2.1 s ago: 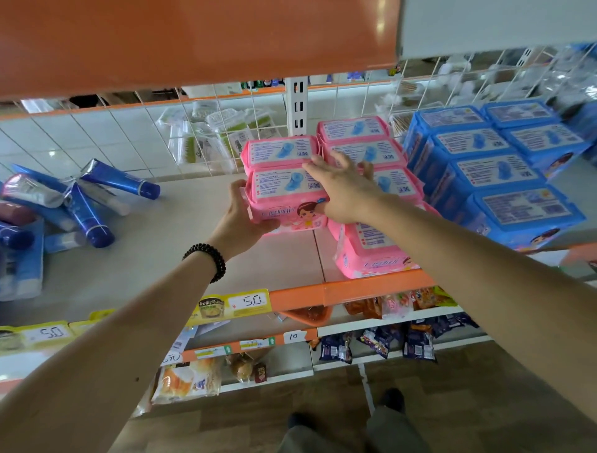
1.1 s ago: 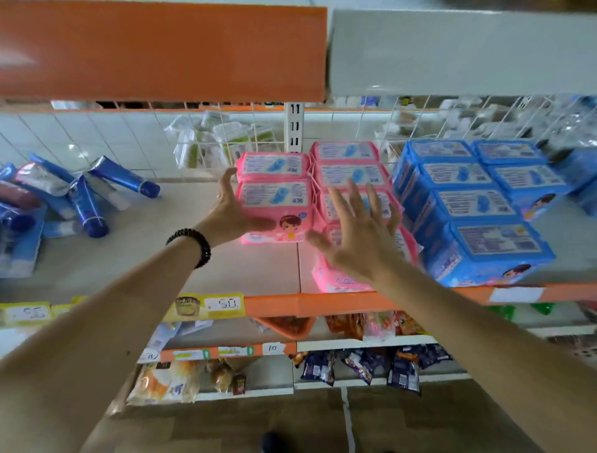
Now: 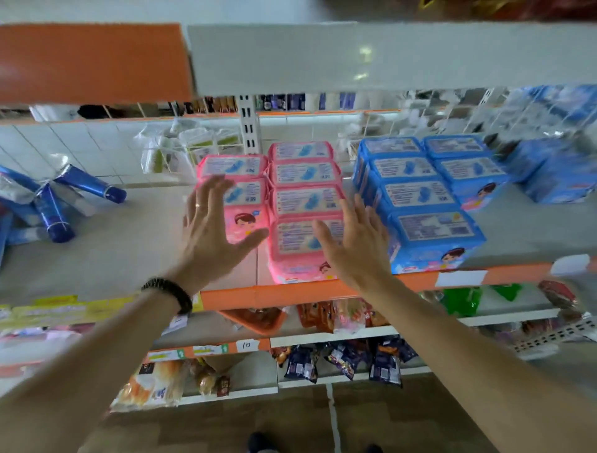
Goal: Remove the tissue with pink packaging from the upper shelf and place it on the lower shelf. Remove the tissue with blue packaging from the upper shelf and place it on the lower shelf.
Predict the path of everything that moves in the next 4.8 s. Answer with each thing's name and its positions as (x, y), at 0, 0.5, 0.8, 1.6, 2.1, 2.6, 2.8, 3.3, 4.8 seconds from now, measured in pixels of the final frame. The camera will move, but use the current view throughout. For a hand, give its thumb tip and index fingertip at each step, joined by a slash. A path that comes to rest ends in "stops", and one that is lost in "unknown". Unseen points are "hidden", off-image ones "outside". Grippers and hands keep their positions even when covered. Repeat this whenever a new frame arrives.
left hand: (269, 233)/(236, 190) (308, 260)/(275, 220) (364, 258)/(325, 209) unknown
right hand: (317, 220)/(342, 191) (324, 230)/(344, 192) (380, 231)/(375, 185) unknown

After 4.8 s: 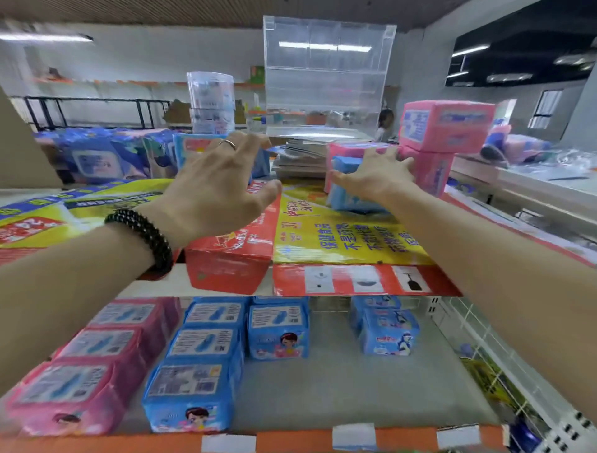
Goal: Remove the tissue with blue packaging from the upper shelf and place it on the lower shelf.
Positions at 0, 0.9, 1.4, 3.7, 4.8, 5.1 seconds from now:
blue tissue pack: (353, 189) (292, 144) (267, 150) (377, 363) (398, 381) (399, 371)
left hand: (279, 182)/(266, 139) (252, 141)/(276, 172) (239, 159)/(252, 156) (341, 419)/(334, 300) (390, 397)/(382, 384) (390, 392)/(383, 367)
right hand: (329, 168)/(373, 158) (313, 151)/(279, 105) (311, 123)/(296, 115) (424, 378)/(431, 287) (421, 393)/(415, 389) (421, 385)/(416, 373)

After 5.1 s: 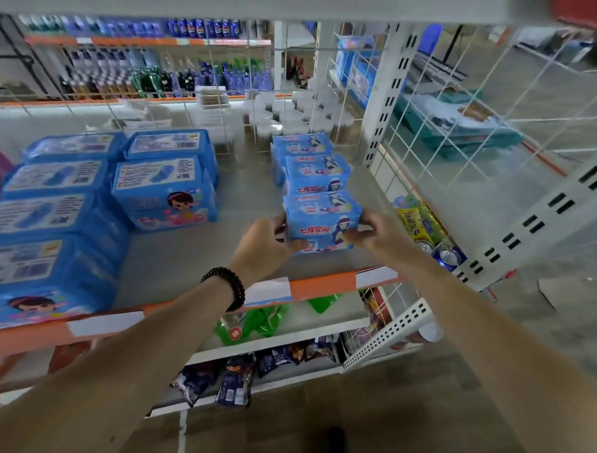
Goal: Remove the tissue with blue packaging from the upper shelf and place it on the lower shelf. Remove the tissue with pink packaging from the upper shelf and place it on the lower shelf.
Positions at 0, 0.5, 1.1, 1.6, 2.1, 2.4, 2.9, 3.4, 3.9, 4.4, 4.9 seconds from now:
blue tissue pack: (322, 221) (323, 207) stops
left hand: (309, 243)/(303, 219) (312, 230)/(298, 202) (303, 228)/(288, 197) (309, 225)/(290, 188) (308, 222)/(298, 193) (310, 228)/(294, 205) (327, 235)/(277, 183) (350, 232)/(289, 127) unknown
right hand: (344, 232)/(341, 220) (342, 224)/(345, 182) (333, 222)/(332, 185) (342, 218)/(334, 200) (341, 218)/(337, 195) (341, 221)/(338, 194) (347, 225)/(370, 166) (363, 200)/(375, 92) unknown

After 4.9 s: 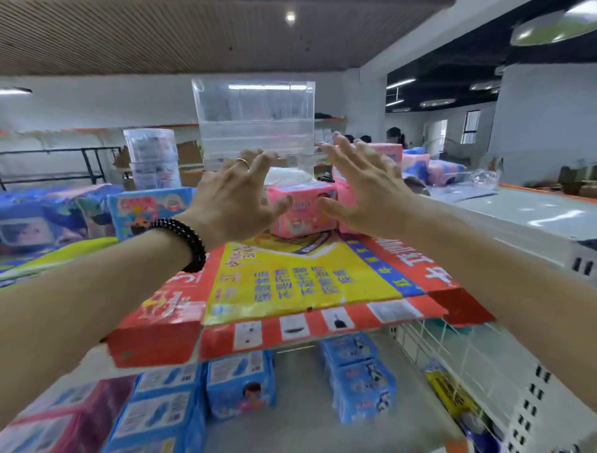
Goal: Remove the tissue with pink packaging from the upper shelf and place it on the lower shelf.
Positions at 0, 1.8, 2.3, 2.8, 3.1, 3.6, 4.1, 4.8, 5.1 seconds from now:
pink tissue pack: (303, 209) hidden hidden hidden outside outside outside outside outside

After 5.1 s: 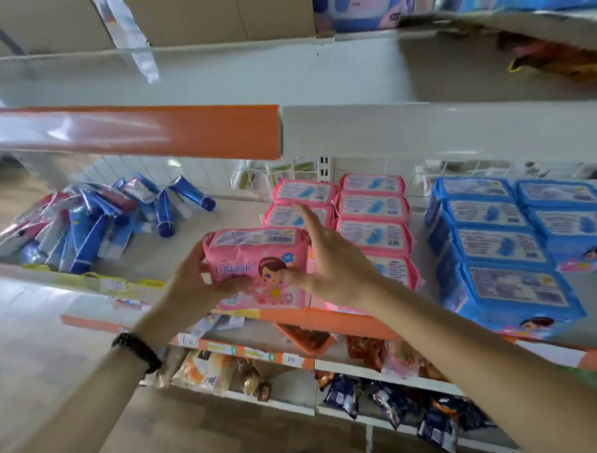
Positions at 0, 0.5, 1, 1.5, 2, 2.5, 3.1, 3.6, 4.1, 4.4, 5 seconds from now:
pink tissue pack: (257, 267) (270, 255) (286, 258) (283, 258) (290, 257) (291, 258) (297, 262) (293, 268) (301, 260) stops
left hand: (251, 287)/(236, 240) (266, 273)/(253, 234) (285, 281)/(269, 237) (288, 292)/(270, 235) (296, 287)/(280, 239) (230, 217)/(244, 222) (285, 211)/(300, 214) (258, 215)/(269, 216) (291, 236)/(268, 220) (289, 238)/(275, 223) (267, 203)/(275, 208)
right hand: (277, 273)/(296, 200) (285, 264)/(298, 215) (300, 275)/(303, 228) (293, 279)/(307, 230) (311, 280)/(311, 231) (322, 286)/(342, 238) (338, 281)/(354, 241) (338, 291)/(352, 244) (347, 295)/(379, 254) (347, 297)/(385, 253) (353, 305)/(417, 259)

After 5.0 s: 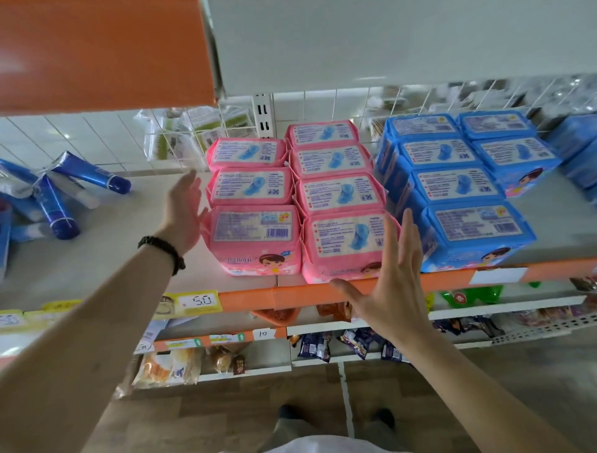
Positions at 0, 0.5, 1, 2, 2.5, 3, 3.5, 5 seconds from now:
left hand: (200, 174)/(211, 178) (228, 184)/(254, 188) (200, 164)/(227, 182) outside/(570, 255) outside outside outside unknown
right hand: (328, 277)/(387, 213) (341, 267)/(393, 213) (352, 270)/(395, 215) outside outside outside outside unknown

